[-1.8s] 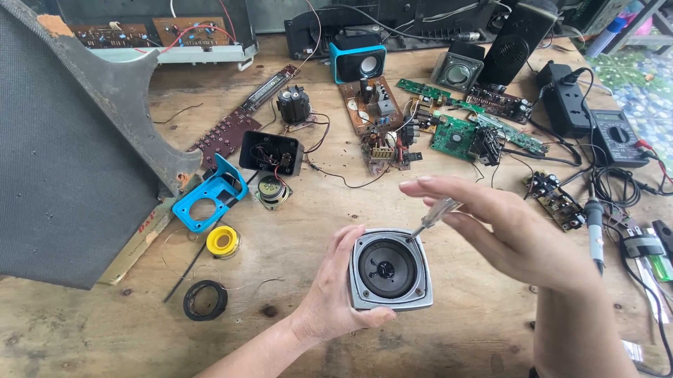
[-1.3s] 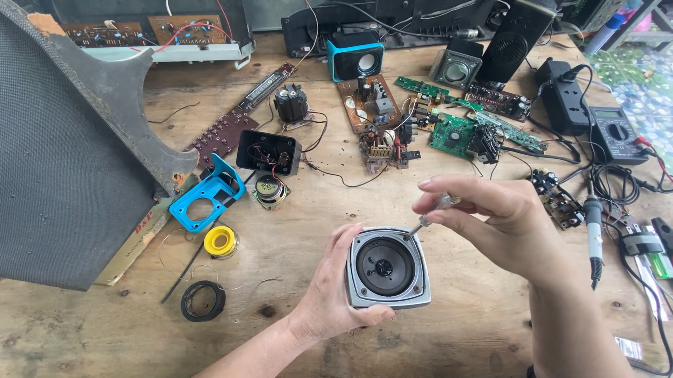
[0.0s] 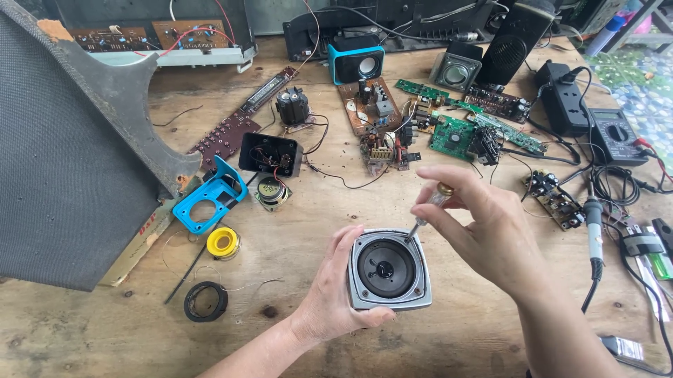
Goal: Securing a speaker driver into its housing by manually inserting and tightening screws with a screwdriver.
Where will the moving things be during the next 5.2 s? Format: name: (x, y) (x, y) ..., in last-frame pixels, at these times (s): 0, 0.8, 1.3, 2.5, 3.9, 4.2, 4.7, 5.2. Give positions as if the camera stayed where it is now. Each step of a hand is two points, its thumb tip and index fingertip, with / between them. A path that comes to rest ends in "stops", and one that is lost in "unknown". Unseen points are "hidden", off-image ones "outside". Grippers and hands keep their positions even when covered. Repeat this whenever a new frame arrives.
clear-handled screwdriver with brass cap: (430, 208) (438, 205) (426, 213) (428, 219) (422, 221) (418, 216) (438, 209) (427, 222)
silver square speaker with black cone: (388, 269) (387, 267) (387, 268) (387, 267) (387, 267) (388, 267) (387, 269) (366, 241)
left hand: (393, 317)/(363, 229) (393, 314)/(363, 227) (393, 314)/(363, 229) (392, 314)/(364, 229) (393, 314)/(363, 227) (393, 314)/(363, 227) (393, 315)/(363, 229) (375, 284)/(337, 206)
right hand: (417, 211)/(419, 173) (423, 208)/(434, 187) (433, 215)/(417, 178) (439, 218)/(420, 197) (420, 230)/(416, 200) (409, 223)/(413, 199) (448, 208)/(453, 177) (438, 222)/(438, 195)

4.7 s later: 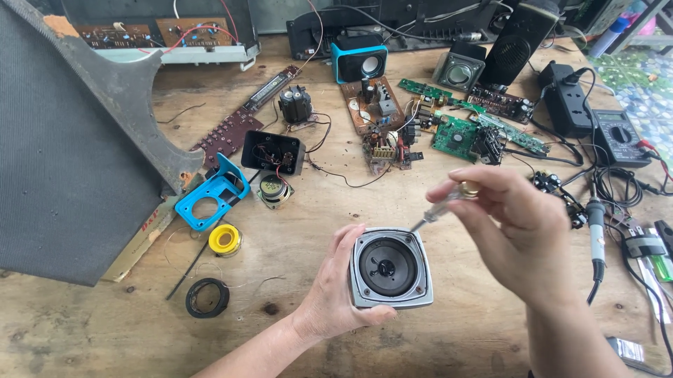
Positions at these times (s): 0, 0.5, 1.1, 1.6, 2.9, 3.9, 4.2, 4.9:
clear-handled screwdriver with brass cap: (441, 208) (430, 222) (418, 239) (418, 239) (416, 248) (415, 243) (416, 247) (411, 244)
silver square speaker with black cone: (389, 268) (368, 240) stops
left hand: (395, 314)/(365, 228) (376, 283)/(339, 205) stops
right hand: (451, 207)/(456, 176) (441, 222)/(441, 195) (432, 235)/(419, 220) (438, 238)/(418, 221) (404, 264)/(417, 233) (452, 239)/(408, 220) (449, 244)/(413, 226) (440, 242)/(405, 212)

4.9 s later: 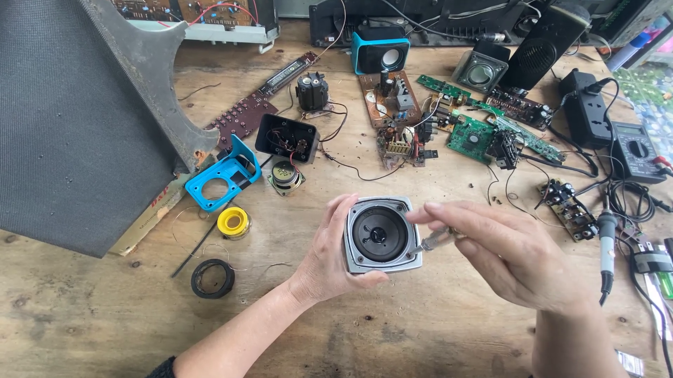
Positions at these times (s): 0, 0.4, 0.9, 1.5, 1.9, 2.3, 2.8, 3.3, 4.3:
right hand: (466, 240)/(433, 207) (429, 251)/(433, 218) (463, 238)/(440, 206) (437, 246)/(427, 213) (436, 249)/(438, 220) (448, 242)/(428, 210) (422, 251)/(435, 217) (435, 236)/(430, 210) (458, 228)/(434, 214)

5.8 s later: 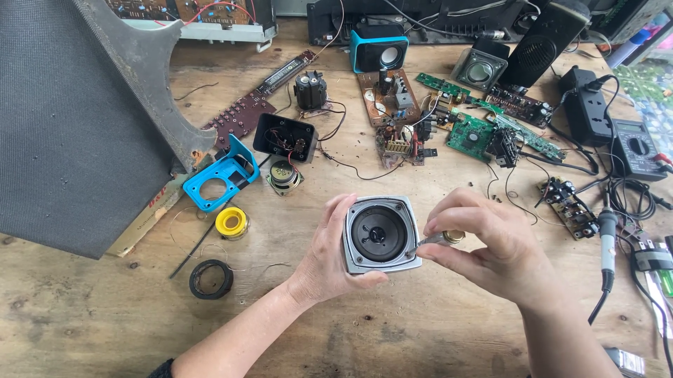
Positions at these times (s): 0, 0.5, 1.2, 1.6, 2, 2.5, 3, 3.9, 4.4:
clear-handled screwdriver with brass cap: (436, 240) (433, 239) (428, 244) (428, 249) (427, 254) (429, 248) (427, 251) (424, 244) (432, 240)
right hand: (417, 254)/(435, 229) (447, 251)/(427, 214) (426, 257)/(427, 227) (456, 272)/(413, 251) (429, 268)/(419, 243) (415, 260)/(420, 234) (438, 263)/(424, 237) (422, 256)/(410, 224) (438, 250)/(430, 222)

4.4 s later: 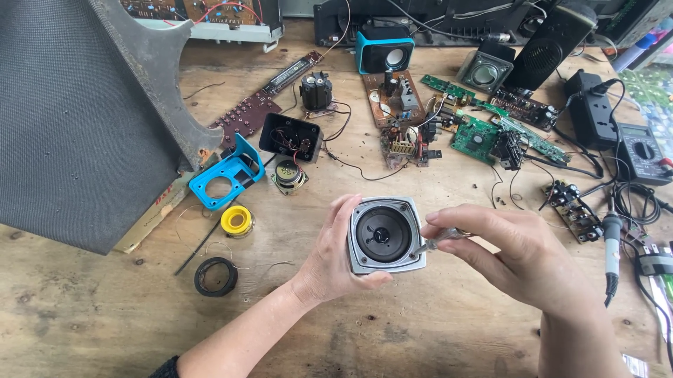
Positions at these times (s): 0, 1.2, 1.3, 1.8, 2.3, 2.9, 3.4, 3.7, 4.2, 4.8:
clear-handled screwdriver with brass cap: (437, 239) (461, 247) (466, 256) (420, 251) (408, 249) (397, 246) (365, 242) (368, 248) (373, 239) (368, 249)
right hand: (444, 249)/(437, 222) (483, 265)/(463, 241) (478, 273)/(464, 251) (442, 261)/(434, 244) (425, 256)/(413, 239) (395, 254)/(385, 225) (362, 238)/(348, 204) (386, 258)/(359, 216) (354, 254)/(362, 223) (381, 251)/(347, 220)

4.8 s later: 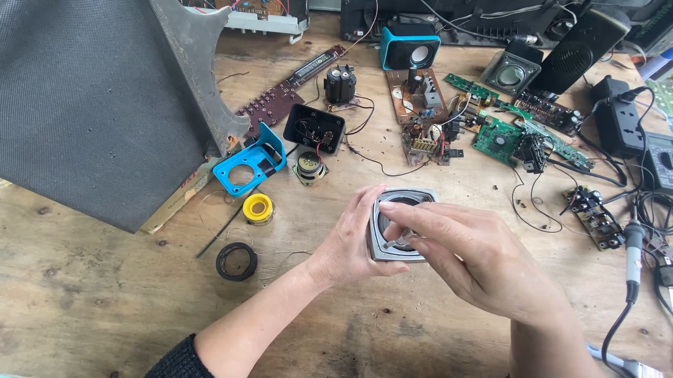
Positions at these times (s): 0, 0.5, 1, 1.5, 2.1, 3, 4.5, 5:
clear-handled screwdriver with brass cap: (406, 238) (404, 229) (402, 235) (401, 235) (402, 231) (401, 229) (400, 226) (408, 223)
right hand: (418, 242)/(387, 208) (398, 228)/(396, 202) (412, 241)/(390, 206) (378, 253)/(392, 220) (406, 235)/(396, 208) (402, 233)/(394, 205) (394, 237)/(383, 200) (386, 241)/(400, 206)

